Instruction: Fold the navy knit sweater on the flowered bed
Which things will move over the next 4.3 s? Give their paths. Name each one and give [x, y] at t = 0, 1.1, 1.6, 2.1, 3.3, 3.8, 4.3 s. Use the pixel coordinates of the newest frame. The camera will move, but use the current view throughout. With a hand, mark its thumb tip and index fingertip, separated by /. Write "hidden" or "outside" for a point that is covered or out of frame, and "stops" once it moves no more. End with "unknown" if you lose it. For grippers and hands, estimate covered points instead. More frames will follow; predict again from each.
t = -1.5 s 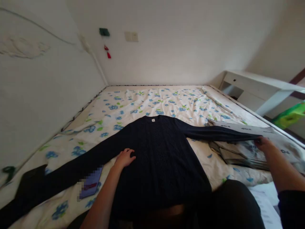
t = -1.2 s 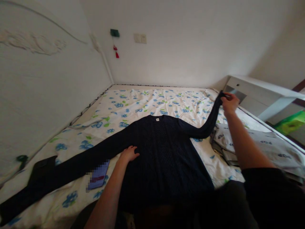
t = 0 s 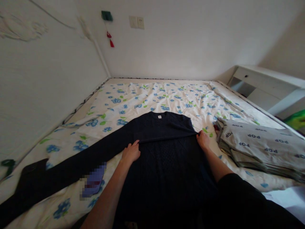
navy knit sweater: [163, 158] [166, 157] [164, 156] [166, 158] [170, 164] [166, 161] [167, 161]
left hand: [138, 151]/[140, 146] [140, 154]/[141, 151] [140, 154]/[142, 151] [141, 155]/[143, 151] [77, 177]/[73, 169] unknown
right hand: [196, 135]/[197, 132] [194, 119]/[195, 119] unknown

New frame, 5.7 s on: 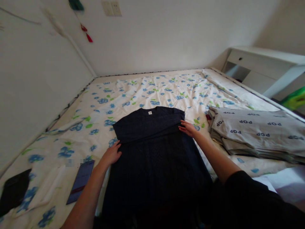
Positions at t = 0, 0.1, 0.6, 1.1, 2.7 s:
left hand: [120, 153]/[121, 145] [119, 152]/[121, 145] [118, 153]/[118, 146] [120, 155]/[122, 148] [120, 140]/[117, 139]
right hand: [182, 124]/[181, 121] [182, 124]/[181, 121] [185, 128]/[185, 127] [182, 126]/[180, 123] [186, 121]/[187, 121]

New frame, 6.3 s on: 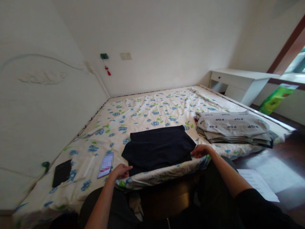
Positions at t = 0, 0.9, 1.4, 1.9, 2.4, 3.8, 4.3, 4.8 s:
left hand: [138, 168]/[127, 171] [130, 148]/[127, 147] [136, 138]/[133, 140] [135, 135]/[135, 137] [142, 146]/[141, 145] [130, 153]/[129, 153] [128, 156]/[127, 155] unknown
right hand: [189, 155]/[193, 153] [189, 140]/[192, 139] [182, 130]/[184, 129] [179, 127]/[180, 128] [183, 135]/[181, 133] [188, 141]/[188, 142] [190, 144]/[190, 142] [184, 136]/[186, 136]

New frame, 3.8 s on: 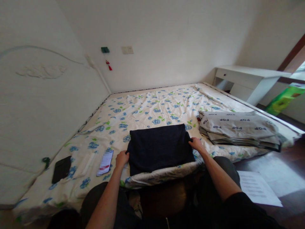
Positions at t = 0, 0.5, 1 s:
right hand: [190, 142]/[190, 142] [192, 144]/[192, 142] [186, 136]/[187, 136]

